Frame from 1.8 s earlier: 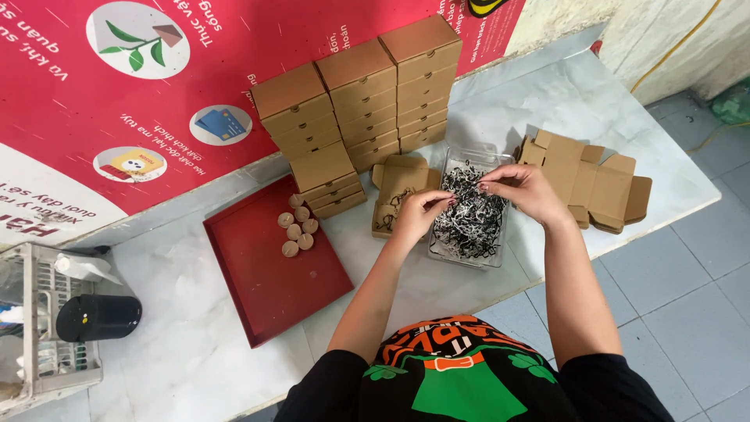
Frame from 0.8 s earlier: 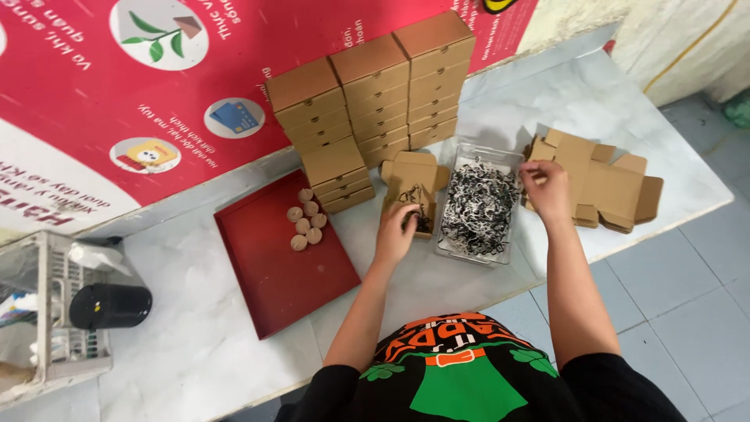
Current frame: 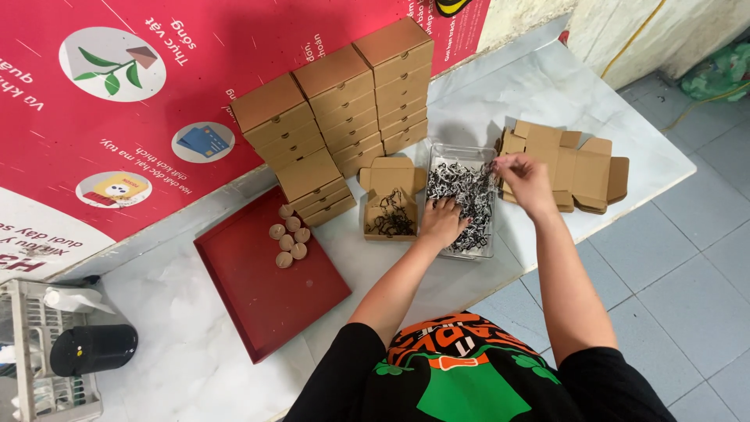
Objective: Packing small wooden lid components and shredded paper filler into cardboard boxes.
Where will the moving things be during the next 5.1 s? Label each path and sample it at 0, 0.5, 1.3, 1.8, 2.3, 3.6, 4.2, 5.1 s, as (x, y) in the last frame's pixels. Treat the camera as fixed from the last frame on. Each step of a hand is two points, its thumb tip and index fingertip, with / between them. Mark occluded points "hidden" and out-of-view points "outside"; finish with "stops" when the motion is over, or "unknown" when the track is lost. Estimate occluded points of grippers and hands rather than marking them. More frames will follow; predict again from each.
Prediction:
pile of black and white shredded paper: (461, 202) (460, 211) (458, 213) (452, 217) (452, 217) (452, 217) (452, 217) (454, 205)
pinch of black paper shreds: (491, 170) (480, 172) (479, 177) (460, 196) (415, 186) (416, 155) (387, 201) hidden
left hand: (469, 221)/(456, 212) (476, 183)/(472, 161) (454, 183)/(467, 181) (439, 183)/(456, 184) (413, 188)/(418, 193) (412, 152)/(434, 147) (374, 205)/(375, 199) (437, 227)/(442, 219)
right hand: (497, 168)/(495, 163) (488, 171)/(487, 161) (489, 170)/(487, 161) (464, 201)/(459, 183) (478, 178)/(471, 175) (447, 201)/(439, 200) (396, 191)/(389, 191) (463, 233)/(457, 216)

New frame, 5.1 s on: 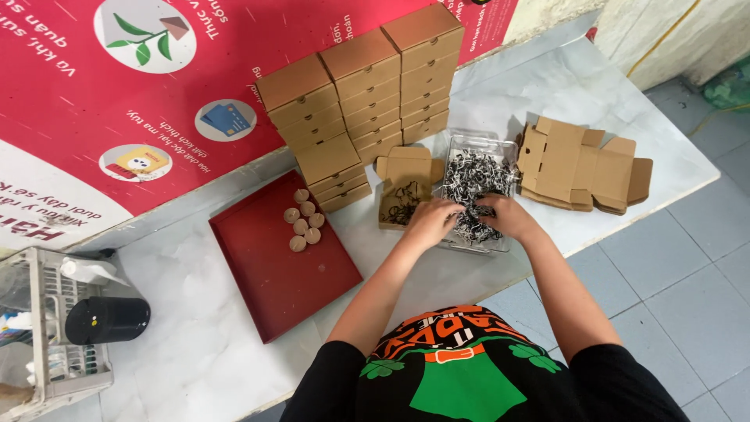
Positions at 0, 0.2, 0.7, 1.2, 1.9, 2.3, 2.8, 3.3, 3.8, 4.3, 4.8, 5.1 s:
pile of black and white shredded paper: (478, 191) (481, 185) (480, 184) (481, 184) (475, 190) (471, 196) (471, 196) (471, 196) (475, 185) (478, 181) stops
pinch of black paper shreds: hidden hidden hidden hidden (511, 168) (470, 146) (401, 166) (402, 201) hidden hidden hidden hidden
left hand: (456, 214)/(461, 207) (465, 227)/(473, 221) (455, 234)/(469, 231) (458, 235)/(474, 231) (473, 230)/(467, 226) (436, 223)/(440, 215) (419, 207)/(414, 185) (381, 218)/(377, 204) (429, 230)/(425, 223) (423, 213)/(420, 212) (480, 222)/(483, 210) (479, 222)/(477, 213)
right hand: (482, 222)/(476, 205) (484, 219)/(480, 204) (483, 220)/(475, 200) (479, 222)/(476, 215) (518, 161)/(517, 158) (479, 142)/(477, 138) (419, 150)/(417, 146) (411, 207)/(400, 202) (469, 221)/(462, 224) (495, 191)/(491, 188) (490, 201)/(487, 195) (498, 186)/(494, 183)

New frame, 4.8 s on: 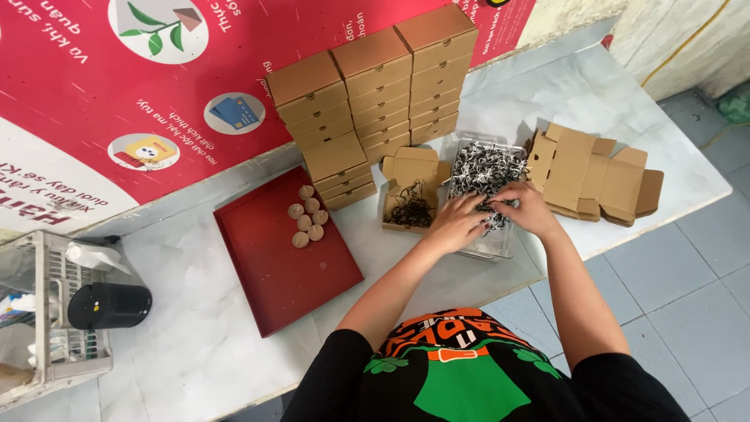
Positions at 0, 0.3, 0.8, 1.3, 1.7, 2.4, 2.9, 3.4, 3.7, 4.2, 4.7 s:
small brown cardboard box: (410, 193) (410, 193) (410, 193) (410, 193) (410, 193) (410, 193) (411, 194) (404, 199) (409, 213) stops
pinch of black paper shreds: hidden (498, 191) (509, 164) (505, 160) (510, 147) (404, 203) hidden hidden hidden hidden hidden
left hand: (484, 227)/(488, 215) (483, 226)/(481, 217) (485, 214)/(471, 214) (473, 200)/(478, 195) (481, 224)/(478, 212) (421, 233)/(428, 229) (437, 225)/(393, 190) (431, 229)/(387, 205) (411, 234)/(384, 225) (393, 237)/(384, 228) (391, 233)/(384, 228)
right hand: (495, 206)/(492, 200) (504, 192)/(500, 189) (517, 160)/(509, 158) (513, 156)/(506, 152) (522, 140)/(514, 137) (410, 197)/(397, 189) (470, 182)/(467, 178) (477, 208)/(480, 181) (478, 207)/(481, 180) (473, 205)/(475, 201) (470, 224)/(469, 221)

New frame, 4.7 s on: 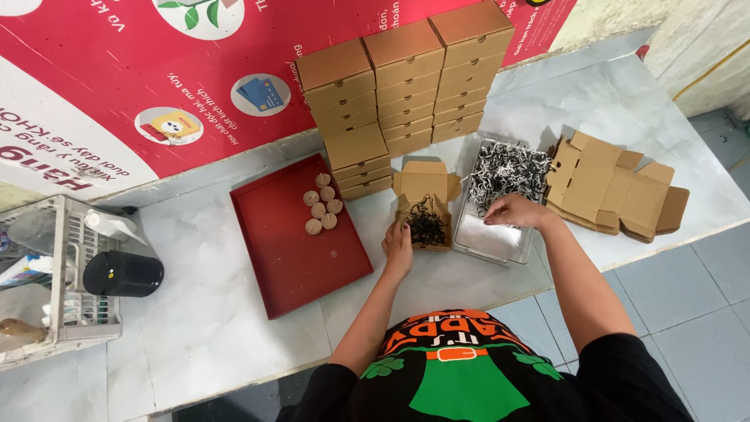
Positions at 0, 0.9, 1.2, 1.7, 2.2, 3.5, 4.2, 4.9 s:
small clear plastic bag: (492, 233) (497, 207) (492, 192) (422, 222) (386, 235) (329, 250) (299, 251) (264, 229)
left hand: (407, 226)/(399, 221) (400, 226)/(402, 221) (406, 224)/(401, 213) (409, 214)/(402, 187) (380, 243)/(377, 231) (332, 240)/(325, 246) (280, 236)/(278, 230) (255, 238)/(252, 237)
right hand: (487, 225)/(485, 221) (512, 189)/(508, 183) (506, 179)/(502, 169) (437, 205)/(438, 186) (407, 218)/(396, 216) (344, 247)/(335, 234) (291, 232)/(285, 221) (311, 237)/(318, 217)

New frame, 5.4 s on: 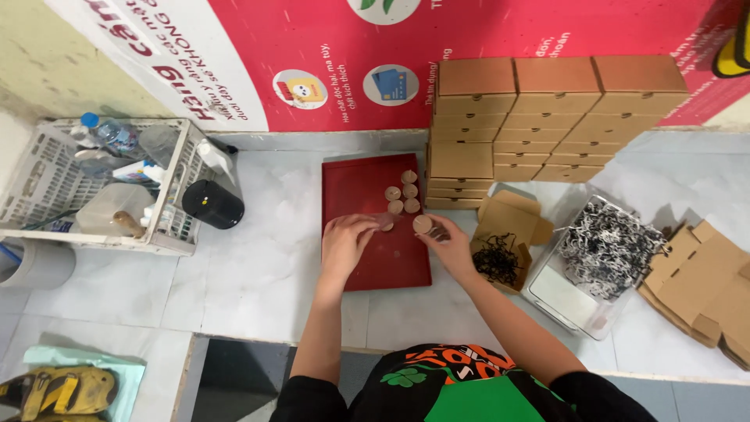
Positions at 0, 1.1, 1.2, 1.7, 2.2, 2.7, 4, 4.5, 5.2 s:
small brown cardboard box: (505, 243) (505, 243) (505, 243) (505, 243) (505, 243) (505, 243) (513, 249) (546, 258) (557, 266)
clear plastic container: (592, 263) (592, 263) (592, 263) (615, 271) (640, 255) (647, 261) stops
round wooden lid: (423, 224) (505, 249) (508, 250) (536, 244) (516, 232) (519, 249) (501, 266) (530, 271) (534, 275)
small clear plastic bag: (382, 220) (527, 265) (530, 268) (555, 243) (537, 236) (545, 253) (518, 268) (553, 274) (564, 282)
left hand: (372, 228)/(374, 225) (513, 269)/(521, 266) (522, 269)/(529, 266) (536, 242)/(538, 233) (504, 241)/(502, 242) (524, 248)/(524, 244) (491, 262)/(489, 246) (518, 274)/(519, 251) (547, 315)/(543, 242)
right hand: (419, 237)/(427, 218) (539, 261)/(532, 245) (545, 265)/(540, 253) (565, 298)/(596, 271) (584, 289)/(602, 273) (565, 264)/(555, 260) (542, 285)/(545, 276) (600, 289)/(604, 270) (629, 264)/(610, 262)

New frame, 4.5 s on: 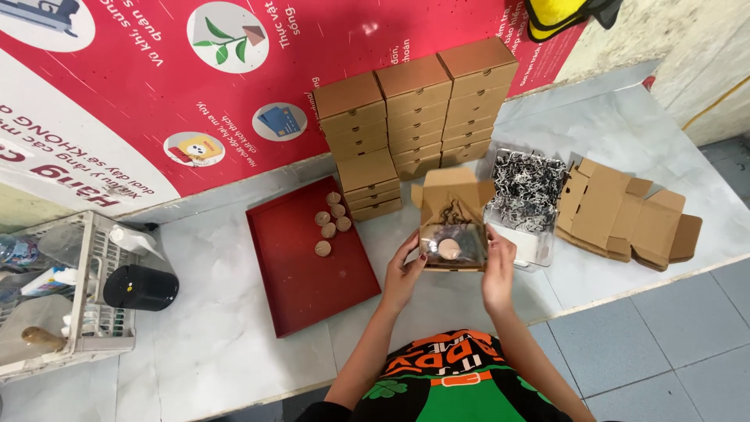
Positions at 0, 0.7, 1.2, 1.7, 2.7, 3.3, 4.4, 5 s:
small brown cardboard box: (452, 232) (455, 238) (440, 237) (435, 236) (388, 213) (354, 163) (363, 161) (363, 161)
clear plastic container: (524, 207) (524, 207) (524, 207) (524, 207) (524, 207) (524, 207) (516, 198) (514, 194)
round wooden lid: (449, 249) (448, 252) (432, 247) hidden hidden hidden hidden hidden
left hand: (423, 254)/(419, 234) (445, 281)/(421, 219) (429, 268)/(388, 213) (420, 259)/(391, 213) (387, 239)/(356, 207) (350, 186)/(325, 160) (417, 242)/(409, 224) (483, 261)/(486, 227)
right hand: (490, 244)/(489, 226) (498, 215)/(485, 218) (502, 219)/(472, 212) (478, 222)/(467, 199) (409, 236)/(414, 199) (374, 183)/(370, 150) (471, 238)/(472, 218) (553, 196)/(576, 197)

